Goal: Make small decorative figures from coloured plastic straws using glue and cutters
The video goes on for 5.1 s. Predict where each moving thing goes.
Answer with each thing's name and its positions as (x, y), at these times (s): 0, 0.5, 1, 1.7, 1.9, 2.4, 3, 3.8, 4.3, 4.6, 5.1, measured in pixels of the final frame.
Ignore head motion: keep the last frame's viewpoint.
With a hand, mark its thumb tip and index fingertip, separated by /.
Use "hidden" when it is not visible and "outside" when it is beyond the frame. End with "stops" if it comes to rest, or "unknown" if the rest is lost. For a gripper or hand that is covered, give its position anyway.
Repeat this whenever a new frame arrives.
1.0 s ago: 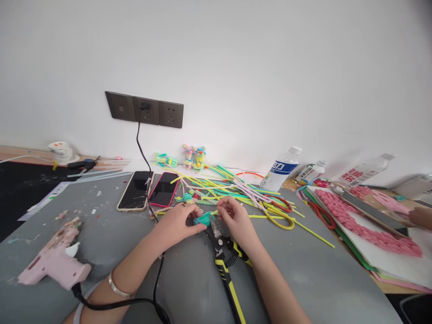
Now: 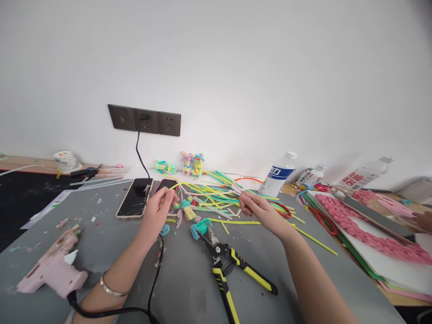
pale pink straw: (239, 190) (243, 188) (244, 187) (249, 181) (233, 187) (227, 197) (237, 187) (228, 200) (227, 200) (226, 199) (222, 197)
left hand: (175, 191)/(176, 203) (171, 186)/(171, 205) (181, 194)/(168, 208) (184, 197)/(171, 209) (182, 194)/(173, 213) (185, 198)/(179, 211) (182, 196)/(178, 212) (192, 205)/(180, 213) (187, 202)/(179, 213) (181, 196)/(179, 215) (186, 201)/(182, 221)
right hand: (241, 194)/(247, 210) (241, 180)/(240, 188) (237, 195)/(243, 190) (244, 182)/(244, 188) (231, 188)/(229, 198) (219, 194)/(222, 202) (230, 182)/(236, 196) (226, 183)/(222, 197) (225, 184)/(220, 198) (225, 184)/(220, 198) (222, 187)/(218, 201)

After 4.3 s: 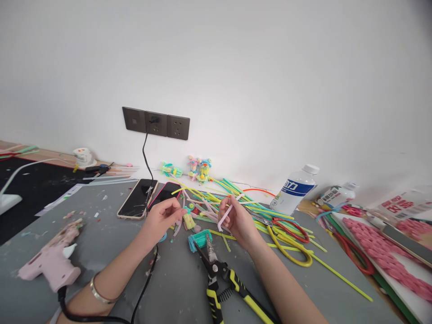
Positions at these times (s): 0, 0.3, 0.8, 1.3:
pale pink straw: (227, 213) (226, 212) (222, 209) (213, 218)
left hand: (186, 209)/(176, 220) (179, 202)/(175, 222) (184, 208)/(178, 229) (190, 215)/(182, 238)
right hand: (229, 194)/(223, 209) (229, 194)/(222, 209) (225, 197)/(219, 211) (209, 216)/(211, 222)

